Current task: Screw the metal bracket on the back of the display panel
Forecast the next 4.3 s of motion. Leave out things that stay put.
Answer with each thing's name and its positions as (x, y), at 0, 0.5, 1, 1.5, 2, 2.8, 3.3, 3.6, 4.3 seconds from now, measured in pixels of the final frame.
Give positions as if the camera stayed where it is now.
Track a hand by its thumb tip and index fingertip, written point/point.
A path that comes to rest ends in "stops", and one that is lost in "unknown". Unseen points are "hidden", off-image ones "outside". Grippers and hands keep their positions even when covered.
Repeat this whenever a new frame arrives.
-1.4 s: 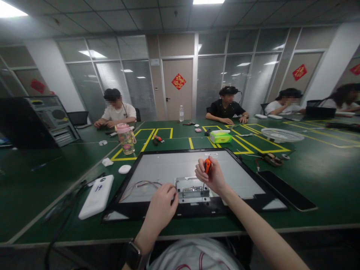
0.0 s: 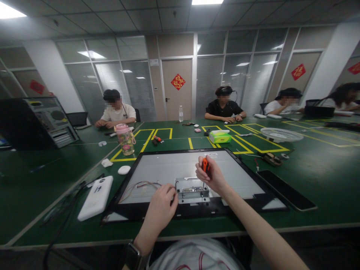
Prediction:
orange and black screwdriver: (205, 168) (205, 168) (206, 169) (207, 168) (206, 169) (226, 158) (217, 167) (214, 170) hidden
left hand: (175, 195)/(177, 198) (175, 194)/(177, 198) (175, 194)/(177, 197) (175, 194)/(177, 198) (175, 194)/(177, 198) (175, 194)/(177, 198) (175, 194)/(177, 198) (175, 194)/(177, 198) (178, 199)/(182, 181)
right hand: (206, 156)/(203, 167) (206, 157)/(202, 165) (208, 155)/(203, 169) (208, 154)/(206, 170) (208, 156)/(204, 166) (236, 144)/(224, 159) unknown

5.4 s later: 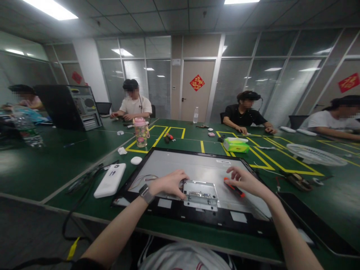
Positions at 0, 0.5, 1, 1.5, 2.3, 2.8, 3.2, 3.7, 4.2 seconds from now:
orange and black screwdriver: (234, 187) (232, 170) (210, 177) (209, 178) (207, 179) (193, 177) (196, 178) stops
left hand: (184, 202)/(190, 182) (184, 201)/(190, 182) (185, 201)/(191, 182) (185, 201)/(190, 182) (186, 201)/(191, 182) (185, 200)/(190, 183) (188, 181)/(188, 181) stops
right hand: (226, 180)/(227, 174) (236, 162)/(232, 158) (217, 172)/(215, 169) (216, 173)/(215, 169) (213, 176)/(211, 167) (190, 169)/(186, 165) (201, 167)/(195, 166) (200, 166)/(193, 160) (202, 166)/(196, 163)

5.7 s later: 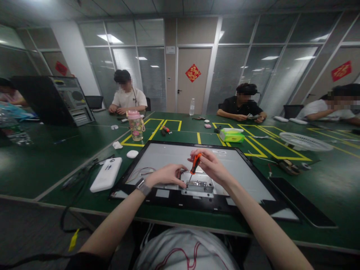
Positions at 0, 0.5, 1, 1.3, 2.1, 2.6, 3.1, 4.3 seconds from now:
orange and black screwdriver: (194, 167) (194, 167) (193, 166) (193, 165) (213, 150) (232, 181) hidden hidden
silver metal bracket: (198, 184) (198, 184) (198, 184) (198, 184) (198, 183) (198, 183) (196, 183) (195, 174)
left hand: (188, 188)/(189, 171) (188, 188)/(188, 172) (188, 188)/(188, 172) (188, 188)/(189, 172) (187, 190)/(188, 172) (184, 190)/(185, 172) (183, 189)/(184, 172) (184, 178)/(186, 164)
right hand: (201, 157)/(196, 154) (199, 160)/(195, 154) (201, 155)/(194, 150) (199, 156)/(194, 148) (213, 152)/(219, 148) (229, 179)/(235, 182) (212, 192)/(202, 171) (210, 180)/(206, 168)

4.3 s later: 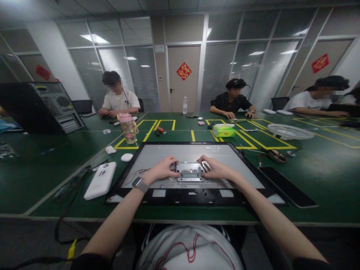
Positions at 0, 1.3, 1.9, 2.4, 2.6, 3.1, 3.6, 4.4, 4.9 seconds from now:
orange and black screwdriver: hidden hidden hidden (230, 179) (230, 179) (221, 172) (192, 159) (171, 149) (164, 146)
silver metal bracket: (190, 172) (191, 179) stops
left hand: (180, 176)/(180, 164) (177, 186)/(178, 169) (178, 186)/(179, 169) (178, 188)/(180, 170) (182, 175)/(182, 166) (179, 161)/(180, 161) (193, 168)/(201, 162) unknown
right hand: (204, 176)/(200, 165) (209, 183)/(205, 170) (210, 184)/(205, 170) (210, 172)/(209, 163) (212, 164)/(217, 166) (224, 175)/(227, 177) unknown

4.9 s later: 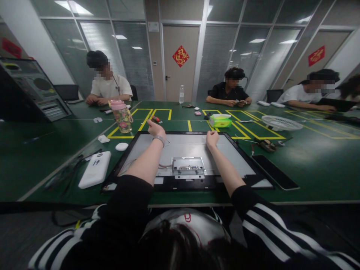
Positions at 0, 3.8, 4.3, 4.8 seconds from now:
orange and black screwdriver: (161, 135) hidden hidden (154, 126)
right hand: (211, 133)/(209, 134) (226, 146)/(225, 139) unknown

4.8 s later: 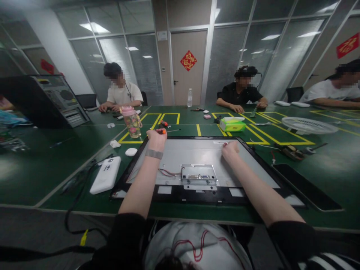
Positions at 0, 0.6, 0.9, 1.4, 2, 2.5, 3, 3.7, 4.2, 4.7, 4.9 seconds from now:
orange and black screwdriver: (161, 131) (174, 136) (182, 144) (175, 152) (179, 156) (182, 156) (185, 161) (190, 160) (186, 162) stops
left hand: (156, 118)/(158, 120) (171, 119)/(176, 134) (180, 128)/(183, 144) (174, 135)/(177, 150) (177, 138)/(181, 153) (179, 141)/(183, 155) (188, 146)/(189, 161) (193, 151)/(195, 147) (186, 151)/(194, 150) (187, 150)/(192, 152) (184, 147)/(190, 147)
right hand: (214, 136)/(214, 140) (208, 155)/(205, 158) (211, 174)/(200, 164) (196, 176)/(194, 176) (191, 182)/(190, 184) (192, 182)/(192, 184) (199, 181)/(192, 163) (213, 181)/(202, 165) (213, 182)/(202, 166) (214, 184)/(202, 165) (214, 185)/(202, 165)

